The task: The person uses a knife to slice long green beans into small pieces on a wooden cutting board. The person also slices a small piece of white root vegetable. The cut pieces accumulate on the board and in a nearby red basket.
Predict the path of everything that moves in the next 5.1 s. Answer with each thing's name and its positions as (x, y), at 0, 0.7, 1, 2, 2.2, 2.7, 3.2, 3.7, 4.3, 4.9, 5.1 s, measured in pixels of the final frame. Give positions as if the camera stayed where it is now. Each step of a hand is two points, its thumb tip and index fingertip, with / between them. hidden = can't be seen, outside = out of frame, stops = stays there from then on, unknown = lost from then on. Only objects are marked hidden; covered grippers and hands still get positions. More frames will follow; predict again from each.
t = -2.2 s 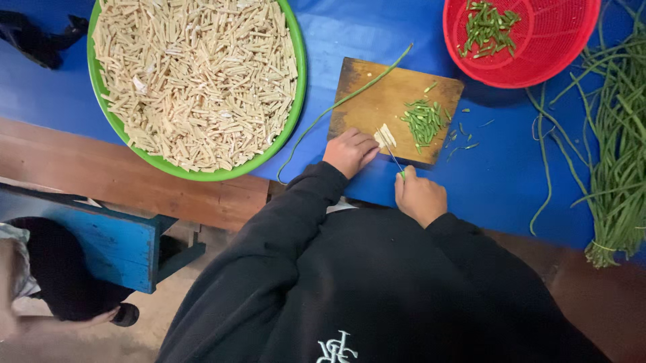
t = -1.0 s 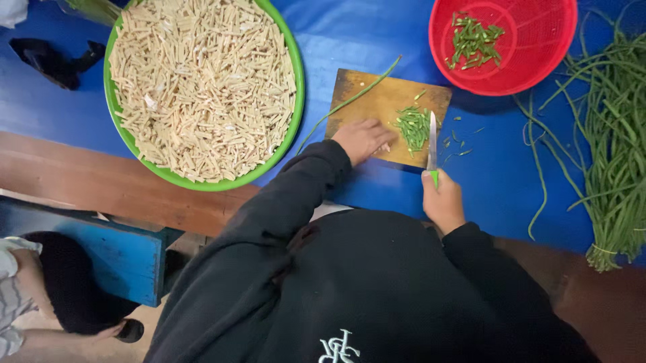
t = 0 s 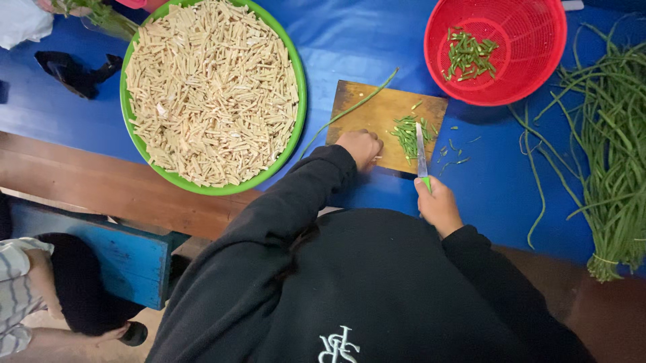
green-handled knife: (422, 165) (422, 161) (422, 159) (423, 165) (421, 167) (402, 168) (405, 173) (410, 183) (393, 176) (406, 194) (428, 194)
white vegetable slices: (376, 157) (344, 136) hidden hidden hidden hidden hidden hidden hidden hidden hidden
single long green bean: (334, 120) (334, 120) (334, 120) (334, 120) (360, 106) (346, 146) (311, 149) (319, 144) (311, 144) (314, 137) (318, 147)
left hand: (370, 159)/(372, 153) (344, 143)/(340, 132) (244, 113)/(221, 100) (374, 133)/(366, 120) (368, 112)/(360, 101) (342, 148)/(343, 143) (365, 152)/(366, 148) (368, 152)/(372, 150) (370, 152)/(369, 151) (363, 140)/(362, 135) (380, 157)/(374, 148)
right hand: (416, 179)/(415, 189) (417, 175)/(415, 189) (417, 174)/(416, 188) (416, 178)/(416, 191) (417, 181)/(418, 189) (403, 178)/(409, 186) (404, 182)/(411, 192) (409, 193)/(417, 198) (394, 188)/(404, 193) (410, 206)/(419, 211) (423, 202)/(428, 211)

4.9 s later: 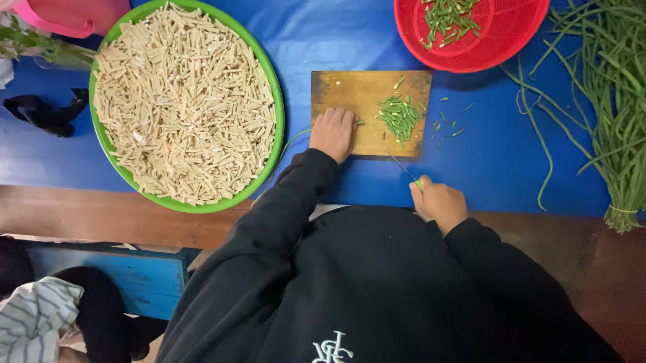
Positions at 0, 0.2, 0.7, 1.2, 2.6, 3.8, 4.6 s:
green-handled knife: (409, 173) (431, 171) (432, 165) (421, 162) (391, 164) (386, 162) (381, 157)
single long green bean: (302, 132) (308, 142) (311, 147) (309, 142) (300, 130) stops
left hand: (354, 126)/(353, 121) (374, 141)/(368, 132) (374, 164)/(375, 158) (359, 144)/(373, 126) (357, 143)/(353, 141) (355, 144)/(353, 141) (347, 141)/(345, 139)
right hand: (413, 186)/(424, 189) (427, 180)/(434, 188) (429, 178)/(434, 186) (417, 173)/(425, 183) (397, 176)/(410, 179) (391, 173)/(405, 175) (384, 168)/(398, 171)

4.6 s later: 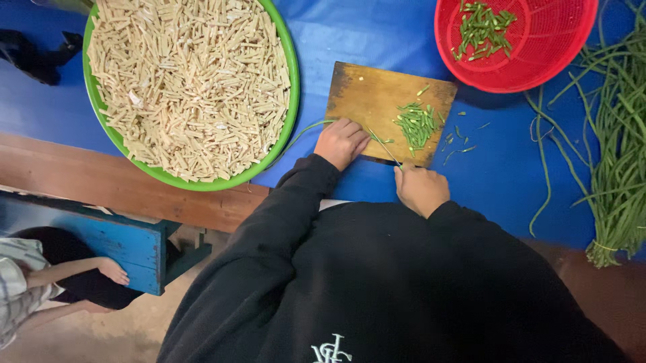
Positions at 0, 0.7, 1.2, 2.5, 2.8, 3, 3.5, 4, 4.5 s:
green-handled knife: (395, 159) (406, 156) (403, 160) (414, 161) (408, 159) (407, 163) (406, 162) (400, 158) (417, 167)
right hand: (397, 171)/(409, 176) (407, 171)/(418, 177) (408, 176)/(420, 179) (415, 176)/(425, 181) (409, 173)/(421, 178) (410, 175)/(423, 178) (410, 175)/(422, 179) (403, 168)/(415, 173) (418, 180)/(429, 184)

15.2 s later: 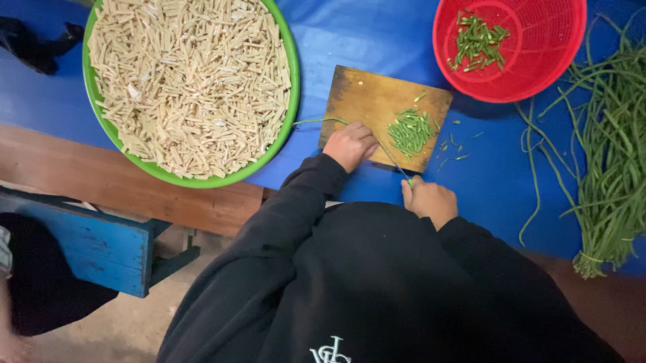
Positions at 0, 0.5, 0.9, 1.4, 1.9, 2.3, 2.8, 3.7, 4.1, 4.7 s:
single long green bean: (338, 120) (338, 121) (334, 120) (337, 122) (337, 124) (343, 124) (338, 124) (338, 124) (343, 134) (338, 130)

